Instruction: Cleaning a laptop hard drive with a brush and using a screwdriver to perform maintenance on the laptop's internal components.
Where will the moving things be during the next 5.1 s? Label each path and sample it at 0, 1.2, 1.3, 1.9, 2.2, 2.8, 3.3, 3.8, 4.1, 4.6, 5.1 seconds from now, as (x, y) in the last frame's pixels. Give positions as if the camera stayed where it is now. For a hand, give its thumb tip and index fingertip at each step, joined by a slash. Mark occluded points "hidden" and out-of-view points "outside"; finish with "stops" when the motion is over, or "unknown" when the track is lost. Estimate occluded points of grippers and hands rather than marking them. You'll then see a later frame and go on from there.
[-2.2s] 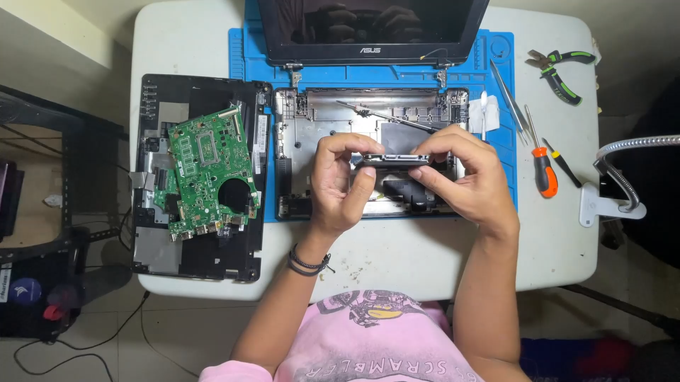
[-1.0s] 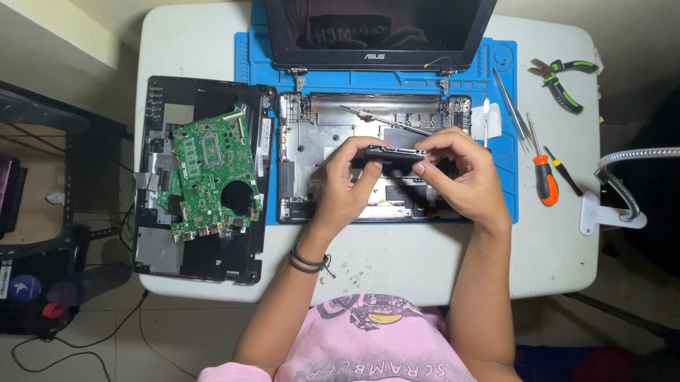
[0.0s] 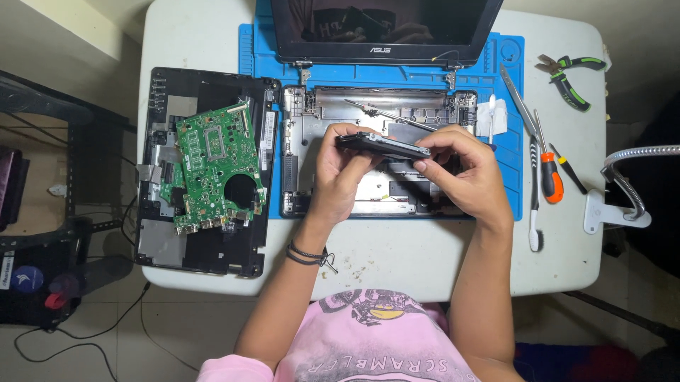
laptop hard drive with blue circuit board: (382, 146) (402, 141) (412, 141) (463, 160) (500, 159) (460, 158) (424, 156) (391, 151) (385, 158) (391, 164) (390, 172)
black and white toothbrush: (534, 194) (534, 194) (534, 194) (534, 194) (534, 194) (534, 154) (512, 179) (500, 130) (459, 126) (437, 166) (457, 134)
left hand: (371, 153)/(360, 137) (394, 167)/(361, 104) (406, 167)/(377, 104) (438, 181)/(459, 114) (473, 179)/(500, 116) (445, 186)/(461, 117) (406, 177)/(405, 110) (370, 142)/(385, 135) (364, 138)/(406, 135) (382, 152)/(406, 119) (366, 141)/(410, 125)
right hand: (415, 161)/(418, 145) (432, 156)/(437, 144) (455, 152)/(448, 142) (528, 170)/(521, 161) (550, 173)/(554, 162) (526, 161)/(537, 159) (526, 142)/(530, 123) (554, 113)/(587, 102) (504, 116)/(535, 122) (469, 149)/(480, 148) (480, 128)/(474, 138)

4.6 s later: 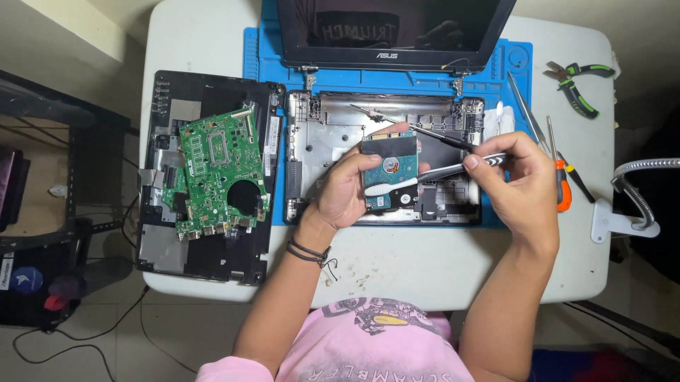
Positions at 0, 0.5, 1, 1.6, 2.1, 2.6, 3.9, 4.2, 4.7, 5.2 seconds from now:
laptop hard drive with blue circuit board: (390, 171) (389, 180) (383, 177) (377, 177) (380, 177) (384, 179) (394, 179) (386, 174) (395, 184) (391, 187)
black and white toothbrush: (437, 174) (457, 141) (446, 140) (439, 149) (441, 149) (454, 146) (471, 149) (484, 141) (466, 148) (482, 154)
left hand: (381, 159)/(405, 125) (365, 148)/(409, 132) (358, 143)/(401, 136) (353, 143)/(394, 136) (358, 145)/(399, 141) (363, 143)/(407, 138) (369, 144)/(418, 131) (360, 139)/(409, 126) (372, 150)/(419, 138) (367, 165)/(396, 158)
right hand: (469, 157)/(480, 156) (480, 136)/(474, 146) (474, 137)/(468, 146) (469, 142)/(467, 150) (472, 140)/(469, 148) (478, 140)/(472, 147) (477, 143)/(477, 144) (500, 138)/(500, 141) (477, 143)/(477, 146) (501, 147)/(495, 158)

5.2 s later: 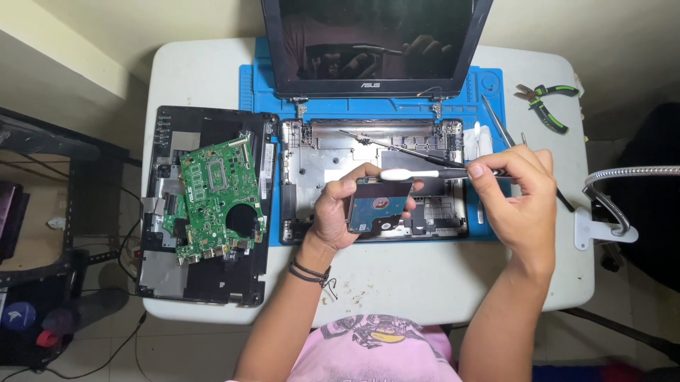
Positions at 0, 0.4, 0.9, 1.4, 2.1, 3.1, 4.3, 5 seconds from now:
black and white toothbrush: (452, 173) (458, 174) (451, 173) (453, 172) (438, 177) (448, 181) (461, 174) (454, 175)
left hand: (356, 186)/(382, 179) (350, 183)/(394, 171) (349, 179)/(389, 173) (350, 176)/(385, 173) (360, 185)/(391, 182) (354, 190)/(379, 188) (351, 186)/(372, 185) (354, 184)/(375, 183)
right hand: (475, 165)/(472, 175) (478, 166)/(477, 171) (470, 165)/(468, 169) (474, 163)/(471, 168) (462, 168)/(458, 177) (471, 170)/(471, 181) (487, 164)/(484, 174) (478, 166)/(477, 174)

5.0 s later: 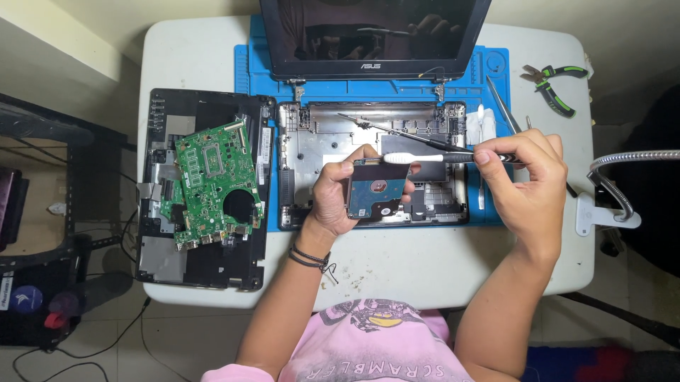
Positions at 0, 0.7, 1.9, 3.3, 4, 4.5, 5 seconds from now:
right hand: (481, 149)/(480, 157) (464, 152)/(463, 153) (476, 152)/(474, 160) (473, 151)/(470, 161) (474, 151)/(472, 161) (472, 150)/(470, 153) (470, 150)/(470, 153)

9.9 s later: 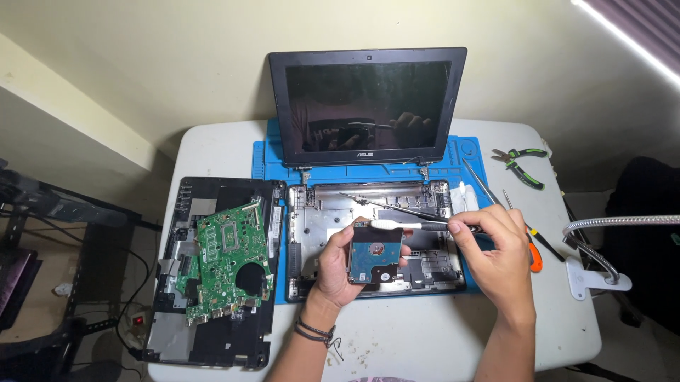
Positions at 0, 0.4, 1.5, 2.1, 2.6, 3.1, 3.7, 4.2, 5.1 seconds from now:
laptop hard drive with blue circuit board: (375, 254) (380, 257) (381, 253) (369, 249) (369, 251) (362, 247) (366, 252) (341, 246) (347, 242)
black and white toothbrush: (435, 226) (432, 228) (414, 225) (437, 216) (425, 220) (446, 210) (410, 208) (345, 200) (351, 198)
left hand: (351, 226)/(373, 231) (357, 228)/(390, 230) (360, 226)/(379, 225) (348, 221)/(371, 223) (346, 224)/(369, 227) (339, 223)/(380, 220) (348, 228)/(379, 227) (336, 233)/(335, 207) (346, 238)/(335, 210)
right hand: (454, 223)/(450, 224) (455, 226)/(452, 232) (430, 218)/(428, 224) (457, 211)/(453, 219) (446, 215)/(441, 223) (472, 212)/(469, 217) (424, 213)/(424, 211) (362, 202)/(353, 196) (365, 200)/(360, 203)

